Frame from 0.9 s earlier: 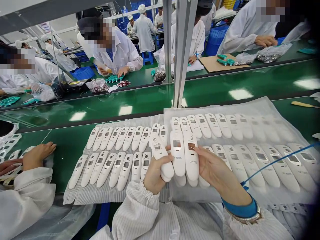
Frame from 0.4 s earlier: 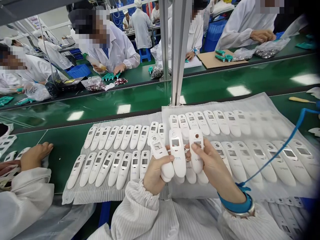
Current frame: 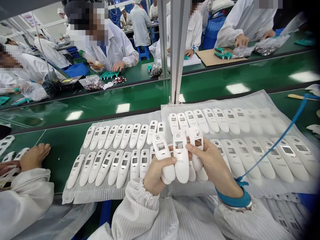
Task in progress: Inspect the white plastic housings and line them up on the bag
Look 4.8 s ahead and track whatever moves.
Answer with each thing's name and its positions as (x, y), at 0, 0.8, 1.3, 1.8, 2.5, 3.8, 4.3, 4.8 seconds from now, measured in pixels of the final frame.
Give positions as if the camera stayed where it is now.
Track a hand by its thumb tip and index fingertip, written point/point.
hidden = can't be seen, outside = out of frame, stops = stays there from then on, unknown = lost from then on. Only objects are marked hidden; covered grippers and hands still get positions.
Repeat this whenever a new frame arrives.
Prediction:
white plastic housing: (197, 148) (198, 156) (275, 121) (272, 120) (266, 119) stops
white plastic housing: (181, 156) (182, 156) (259, 121) (257, 120) (254, 120) stops
white plastic housing: (163, 156) (164, 156) (161, 156) (160, 156) (177, 161) (184, 156) (185, 156) (182, 156)
white plastic housing: hidden hidden hidden hidden (169, 164) (168, 156) stops
left hand: (178, 157)/(178, 146) (184, 159)/(180, 149) (177, 152)/(166, 144) (177, 151)/(166, 145) (178, 150)/(183, 150) (184, 165)/(183, 146) (176, 154)/(182, 144) (183, 163)/(182, 146)
right hand: (186, 143)/(189, 144) (189, 152)/(182, 149) (262, 109)/(259, 112) unknown

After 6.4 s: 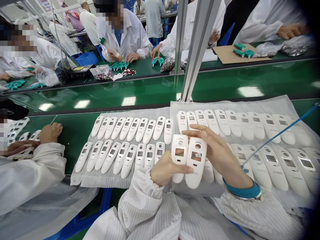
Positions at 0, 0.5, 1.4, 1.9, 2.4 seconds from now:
white plastic housing: (195, 162) (199, 150) (318, 127) (307, 128) (307, 128)
white plastic housing: (178, 157) (184, 145) outside outside hidden
left hand: (198, 171)/(199, 158) (199, 165)/(198, 162) (193, 157)/(191, 155) (191, 156)/(189, 155) (190, 159)/(192, 159)
right hand: (196, 132)/(189, 129) (190, 132)/(187, 135) outside outside unknown

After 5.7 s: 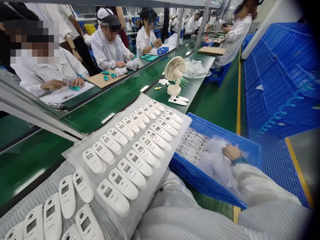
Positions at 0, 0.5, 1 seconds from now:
translucent white foam bag: (218, 160) (223, 159) (232, 156)

